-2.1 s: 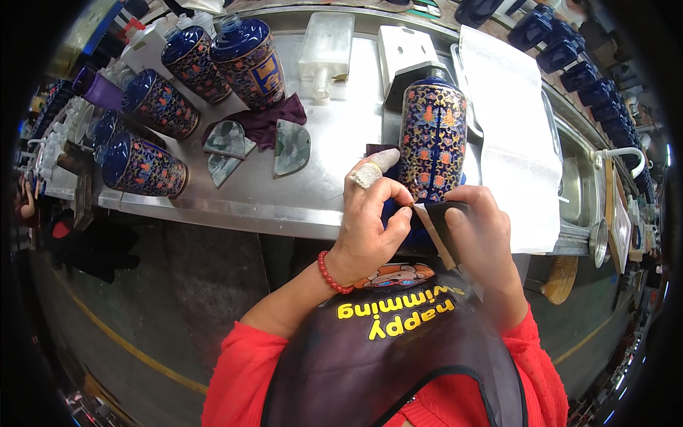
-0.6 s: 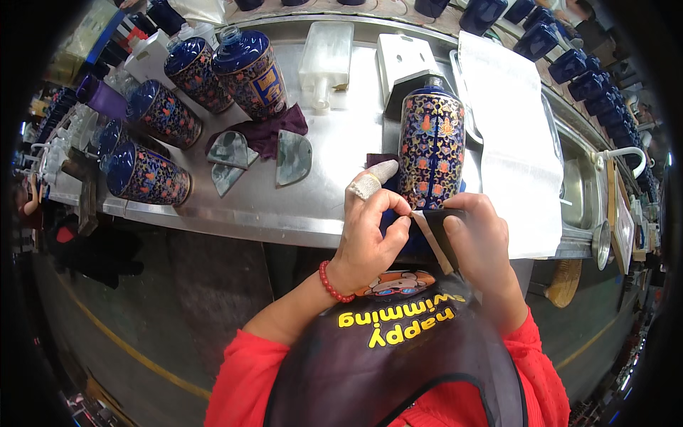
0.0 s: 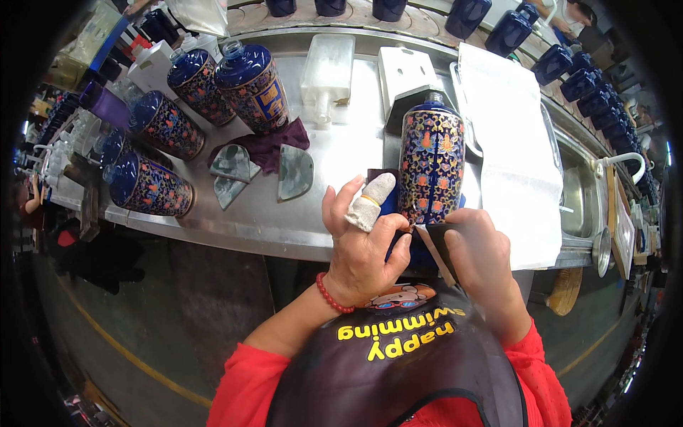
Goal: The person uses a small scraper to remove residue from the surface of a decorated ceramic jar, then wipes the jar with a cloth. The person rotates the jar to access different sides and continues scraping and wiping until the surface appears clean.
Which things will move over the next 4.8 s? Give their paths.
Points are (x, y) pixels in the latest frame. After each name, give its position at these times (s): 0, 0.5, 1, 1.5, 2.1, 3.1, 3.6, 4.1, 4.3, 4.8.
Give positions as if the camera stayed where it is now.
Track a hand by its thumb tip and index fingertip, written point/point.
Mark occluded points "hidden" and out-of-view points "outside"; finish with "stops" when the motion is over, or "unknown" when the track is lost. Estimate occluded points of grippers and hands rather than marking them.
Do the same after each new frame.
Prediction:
small black scraper: (440, 250) (440, 252) (440, 253) (443, 252) (454, 245) (478, 246) (456, 261) (455, 257) (455, 253) (452, 250)
left hand: (399, 237)/(402, 224) (400, 234)/(400, 229) (399, 237)/(399, 232) (397, 240)/(399, 228) (405, 250)/(415, 220) (409, 253)/(411, 221) (402, 255)/(411, 225) (398, 254)/(417, 232) (402, 252)/(411, 219) (404, 251)/(410, 220)
right hand: (449, 234)/(450, 218) (450, 236)/(452, 220) (450, 238)/(451, 222) (455, 238)/(456, 221) (466, 227)/(467, 213) (485, 239)/(485, 211) (469, 248)/(465, 223) (472, 238)/(464, 220) (469, 234)/(465, 215) (465, 230)/(460, 215)

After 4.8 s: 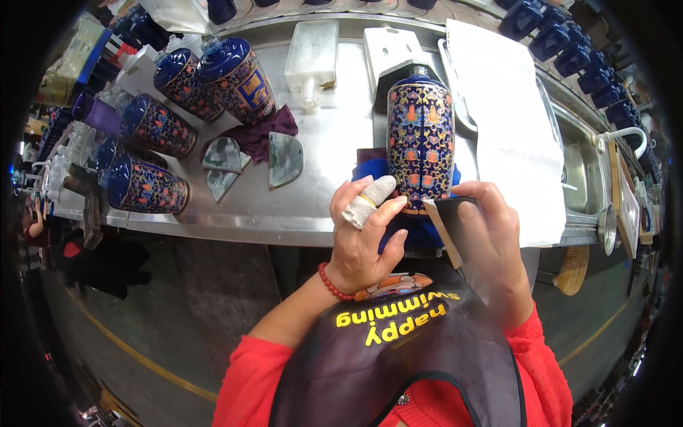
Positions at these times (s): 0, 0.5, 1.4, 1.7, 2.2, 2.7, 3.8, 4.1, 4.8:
small black scraper: (448, 227) (446, 234) (439, 233) (438, 233) (439, 232) (438, 232) (470, 215) (467, 216) (453, 211)
left hand: (399, 231)/(402, 199) (409, 221)/(403, 200) (405, 220)/(401, 203) (405, 220)/(402, 204) (404, 220)/(402, 206) (403, 218)/(401, 206) (395, 241)/(403, 206) (399, 240)/(412, 209) (391, 227)/(389, 205)
right hand: (460, 206)/(454, 191) (458, 212)/(449, 202) (453, 210)/(445, 198) (450, 209)/(443, 197) (456, 213)/(442, 200) (449, 210)/(440, 198) (479, 197)/(470, 184) (469, 201)/(464, 184) (463, 232)/(463, 211)

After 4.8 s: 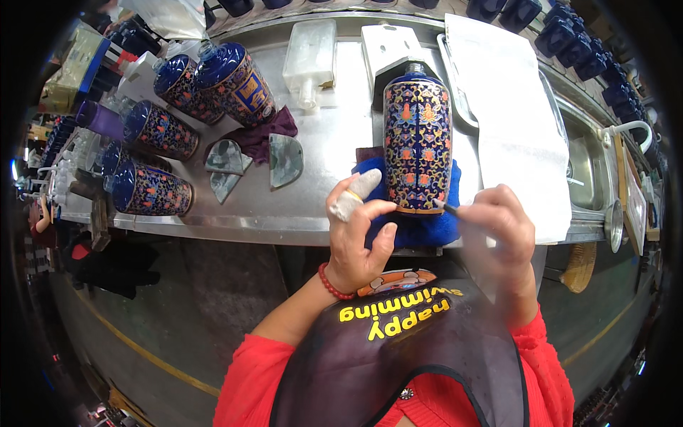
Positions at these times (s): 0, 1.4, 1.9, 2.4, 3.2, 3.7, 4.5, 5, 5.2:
small black scraper: (451, 210) (447, 212) (448, 210) (448, 211) (467, 192) hidden hidden hidden hidden
left hand: (390, 226)/(387, 204) (402, 207)/(388, 183) (401, 207)/(388, 181) (403, 204)/(387, 177) (427, 251)/(406, 188) (421, 245)/(392, 176) (432, 229)/(408, 136) (436, 205)/(413, 110) (427, 188)/(400, 99)
right hand: (463, 231)/(461, 210) (463, 234)/(456, 212) (460, 229)/(456, 209) (459, 226)/(456, 207) (468, 205)/(471, 177) (437, 212)/(444, 169) (429, 205)/(438, 145) (431, 184)/(439, 120) (432, 184)/(440, 119)

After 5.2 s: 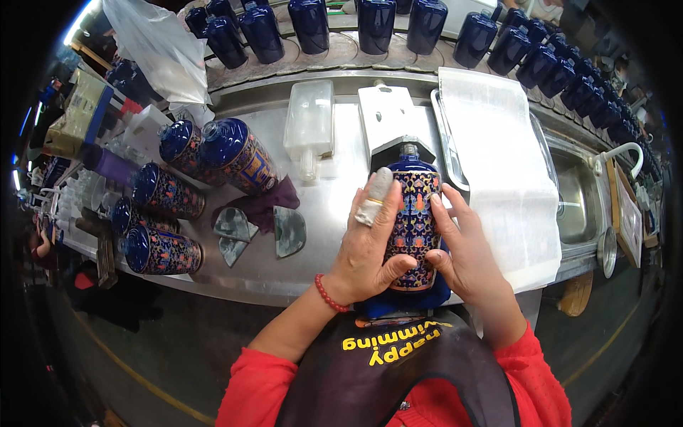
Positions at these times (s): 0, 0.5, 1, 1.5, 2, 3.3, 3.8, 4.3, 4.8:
left hand: (417, 270)/(394, 181) (432, 259)/(397, 170) (434, 258)/(399, 169) (433, 254)/(398, 169) (432, 251)/(399, 169) (423, 286)/(392, 202) (428, 292)/(401, 208) (426, 288)/(403, 218) (429, 287)/(405, 217)
right hand: (424, 255)/(432, 198) (422, 248)/(432, 189) (419, 229)/(420, 176) (417, 226)/(421, 174) (417, 225)/(420, 175) (421, 240)/(426, 185) stops

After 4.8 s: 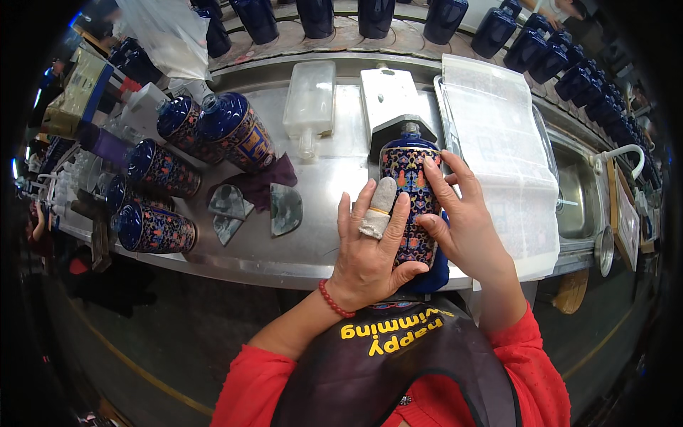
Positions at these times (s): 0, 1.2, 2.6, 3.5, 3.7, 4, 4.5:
small black scraper: hidden hidden hidden hidden (451, 235) (395, 217) (432, 196)
left hand: (428, 270)/(405, 196) (424, 283)/(400, 207) (419, 295)/(392, 230) (427, 302)/(410, 247) (425, 299)/(418, 259) (404, 308)/(403, 274) (392, 290)/(377, 243)
right hand: (417, 219)/(425, 163) (420, 261)/(419, 211) (417, 275)/(420, 231) (429, 273)/(427, 236) (445, 245)/(447, 227) (405, 239)/(396, 232) (429, 208)/(434, 199)

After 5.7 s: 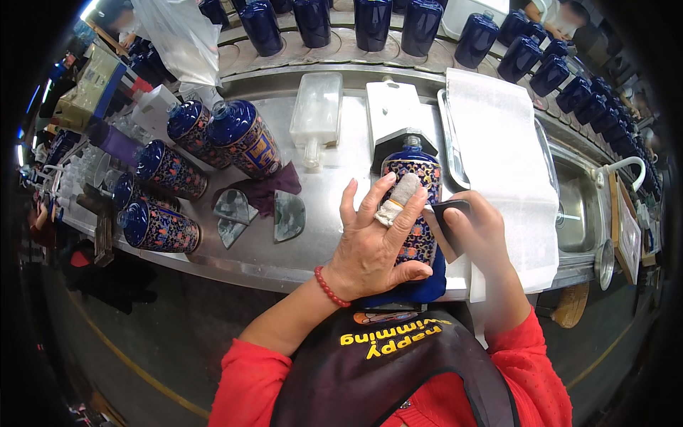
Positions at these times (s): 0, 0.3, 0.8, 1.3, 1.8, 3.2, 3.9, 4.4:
small black scraper: (448, 224) (427, 190) (413, 274) (402, 276) (452, 236) (453, 234) (410, 317) (416, 309)
left hand: (435, 277)/(422, 195) (410, 291)/(388, 224) (396, 273)/(378, 225) (400, 275)/(379, 215) (405, 275)/(410, 219) (405, 288)/(376, 235) (405, 270)/(386, 205) (406, 273)/(386, 206)
right hand: (447, 213)/(450, 209) (434, 208)/(436, 197) (413, 249)/(406, 237) (424, 276)/(418, 267) (451, 236)/(450, 227) (437, 260)/(437, 248) (430, 298)/(423, 292) (432, 294)/(425, 289)

